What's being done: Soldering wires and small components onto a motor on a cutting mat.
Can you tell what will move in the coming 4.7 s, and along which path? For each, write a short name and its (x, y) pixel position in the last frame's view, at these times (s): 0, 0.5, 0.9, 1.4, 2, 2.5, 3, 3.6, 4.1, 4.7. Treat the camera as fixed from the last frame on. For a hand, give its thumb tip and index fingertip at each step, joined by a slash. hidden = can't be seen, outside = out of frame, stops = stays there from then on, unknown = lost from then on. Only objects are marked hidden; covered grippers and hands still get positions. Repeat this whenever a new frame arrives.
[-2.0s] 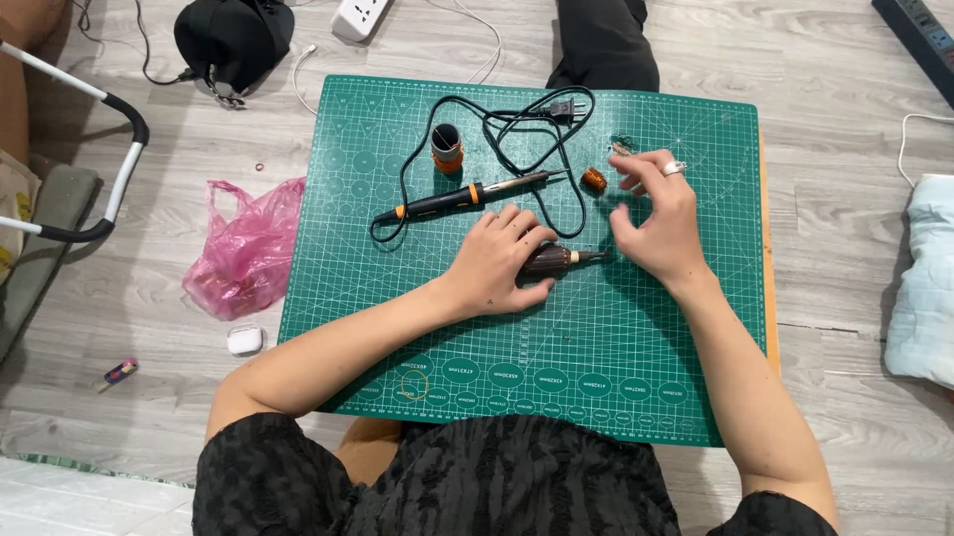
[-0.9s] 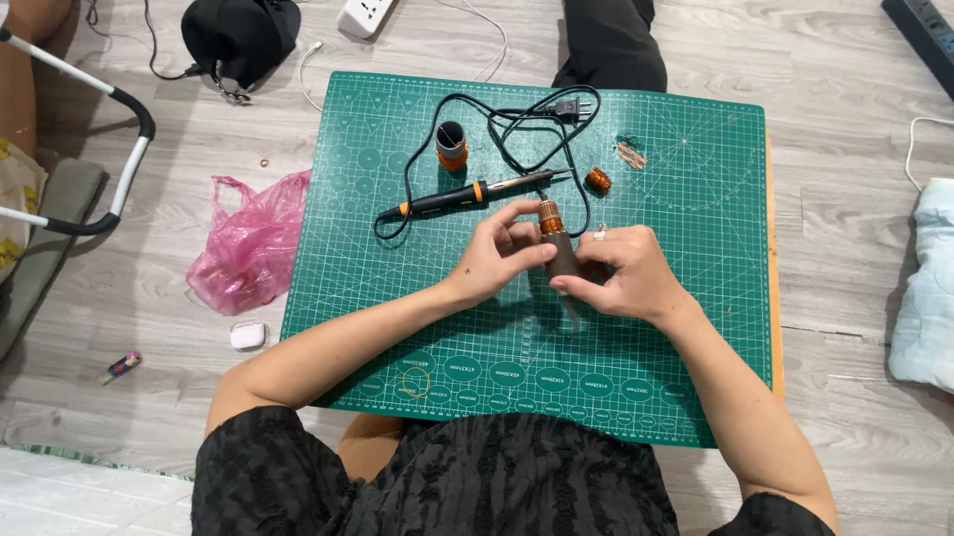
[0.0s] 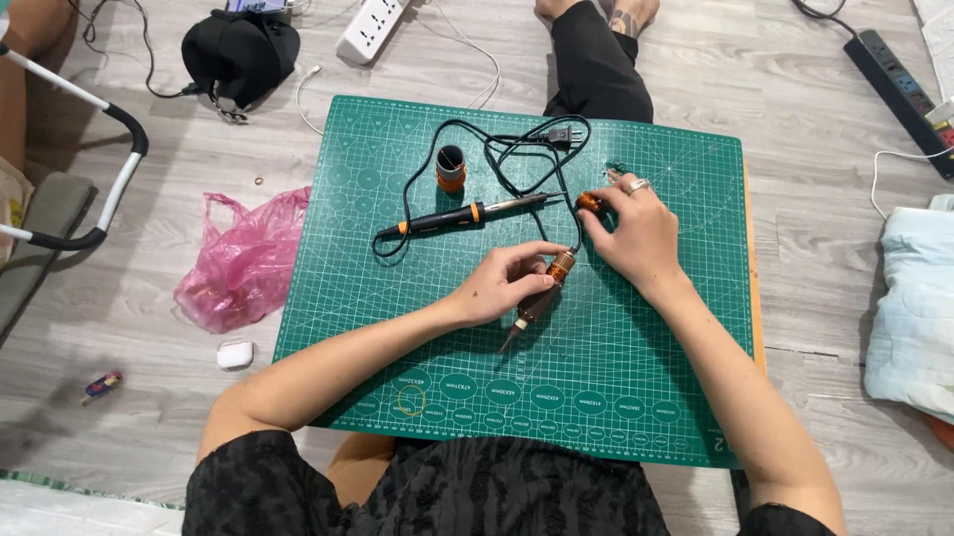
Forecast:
brown motor rotor with copper windings and shaft: (543, 295) (543, 292) (544, 277) (540, 279) (543, 272) (550, 283) (543, 273) (541, 277) (541, 281) (544, 273)
small orange copper coil: (589, 203) (525, 164) stops
left hand: (546, 277)/(567, 247) (545, 281)/(565, 250) (551, 262)/(565, 243) (541, 253)/(562, 258) (549, 268)/(553, 263) (550, 291)/(554, 270) (547, 272)/(555, 257) (549, 284)/(560, 262) (552, 293)/(563, 269) (548, 282)/(562, 254)
right hand: (587, 208)/(595, 196) (524, 176)/(525, 157) (566, 191)/(569, 159) (581, 256)/(584, 228) (561, 291)/(555, 256) (566, 304)/(565, 273) (580, 270)/(577, 274) (579, 249)/(580, 253) (579, 257)/(584, 262) (625, 215)/(623, 223)

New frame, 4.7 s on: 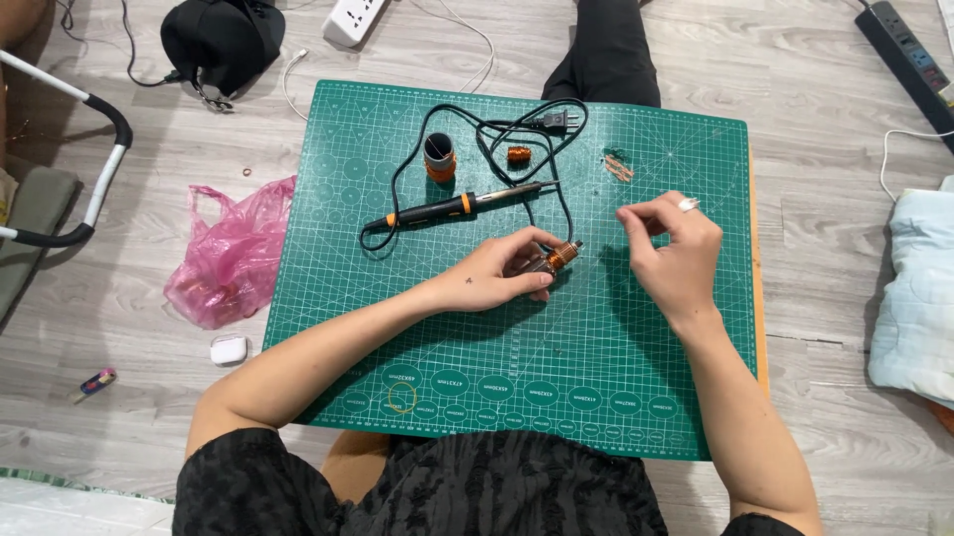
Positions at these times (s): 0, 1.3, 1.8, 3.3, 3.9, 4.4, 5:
right hand: (625, 206)/(623, 215) (731, 158)/(728, 172) (670, 175)/(666, 172) (692, 175)/(686, 176) (713, 175)/(698, 161) (736, 165)/(746, 144) (680, 198)/(661, 165)

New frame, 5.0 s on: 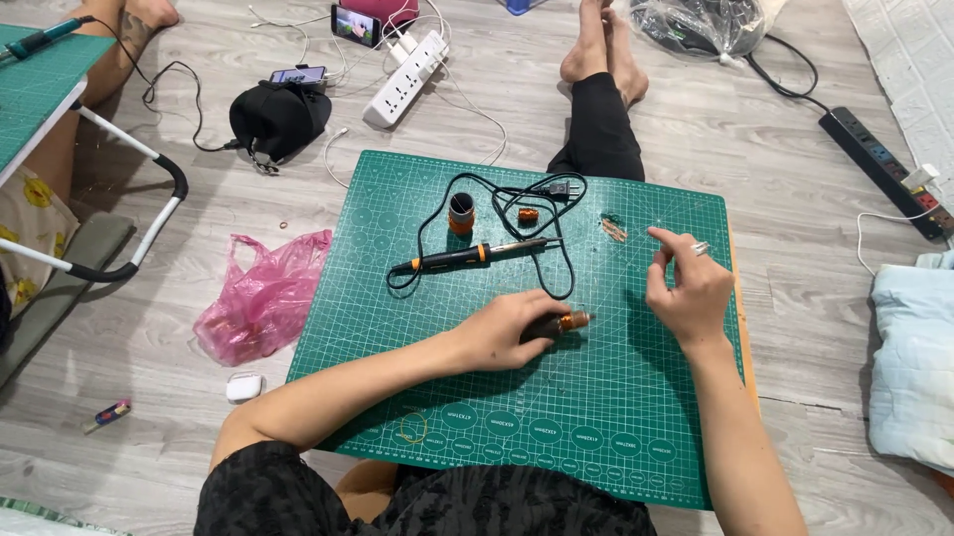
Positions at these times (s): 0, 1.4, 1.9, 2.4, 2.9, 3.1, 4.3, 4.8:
brown motor rotor with copper windings and shaft: (547, 326) (534, 314) (534, 299) (528, 296) (535, 306) stops
left hand: (546, 339)/(566, 311) (537, 330)/(547, 299) (549, 308)/(556, 276) (540, 280)/(559, 279) (552, 307)/(566, 305) (549, 296)/(564, 301) (545, 295)/(547, 296) (550, 308)/(550, 300)
right hand: (668, 259)/(650, 231) (669, 263)/(633, 246) (647, 254)/(651, 238) (617, 289)/(609, 277) (579, 315)/(574, 313) (571, 317)/(566, 316) stops

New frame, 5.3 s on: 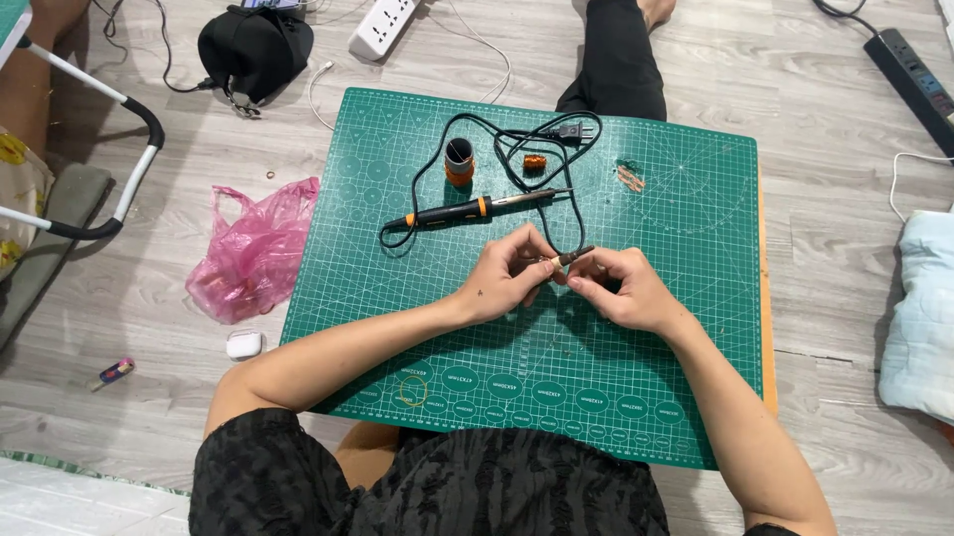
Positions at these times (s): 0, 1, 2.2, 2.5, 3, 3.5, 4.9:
brown motor rotor with copper windings and shaft: (532, 270) (531, 273) (533, 289) (532, 287) (528, 277) (520, 261) (522, 283)
left hand: (549, 262)/(556, 257) (548, 268)/(547, 254) (548, 297)/(554, 270) (549, 290)/(551, 274) (547, 276)/(545, 269) (541, 262)/(537, 257) (546, 281)/(551, 286)
right hand: (572, 278)/(570, 280) (568, 289)/(569, 287) (563, 290)/(564, 290) (573, 286)/(562, 289) (579, 283)/(561, 278) (573, 281)/(562, 277) (590, 285)/(597, 284)

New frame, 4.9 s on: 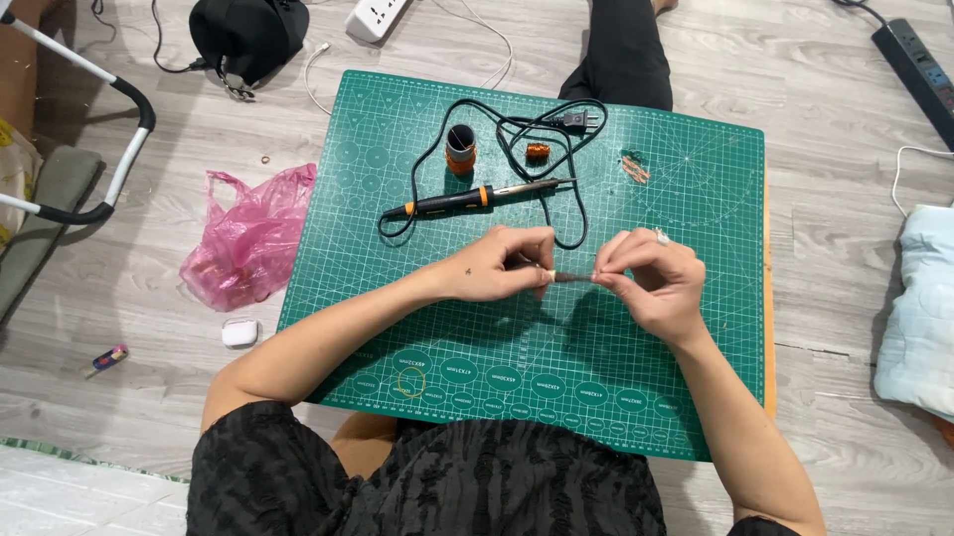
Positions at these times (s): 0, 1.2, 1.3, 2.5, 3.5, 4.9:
left hand: (547, 270)/(552, 275) (550, 274)/(553, 277) (550, 296)/(552, 297) (542, 276)/(545, 272) (551, 287)/(562, 267) (550, 260)/(548, 260)
right hand: (592, 274)/(600, 273) (577, 267)/(562, 265) (569, 267)/(563, 255) (573, 260)/(595, 276) (572, 270)/(559, 263) (576, 251)/(596, 266)

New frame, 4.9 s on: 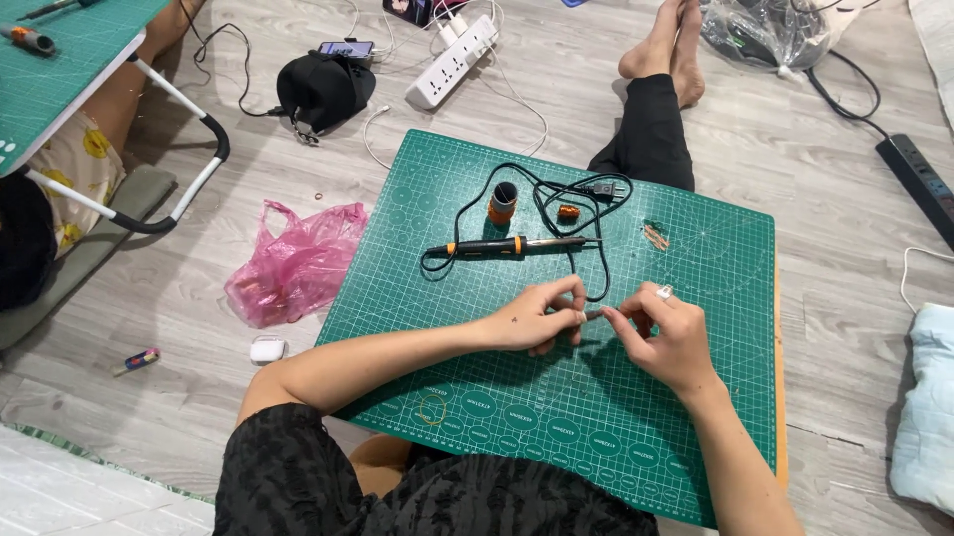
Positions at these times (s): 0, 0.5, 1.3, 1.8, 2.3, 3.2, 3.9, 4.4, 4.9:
brown motor rotor with copper windings and shaft: (555, 316) (556, 313) (562, 334) (563, 341) (565, 334) (554, 307) (552, 311) (560, 321) (561, 321)
left hand: (579, 313)/(577, 313) (566, 290)/(566, 288) (580, 337)/(592, 309) (587, 349)/(590, 343) (587, 342)/(589, 338) (566, 284)/(566, 282) (565, 286)/(571, 296) (571, 303)/(583, 308) (579, 312)/(587, 319)
right hand: (604, 306)/(622, 322) (599, 316)/(582, 312) (595, 312)/(607, 314) (602, 322)/(629, 325) (606, 320)/(628, 325) (607, 321)/(581, 305) (609, 317)/(583, 306) (610, 320)/(583, 313) (608, 322)/(587, 313)

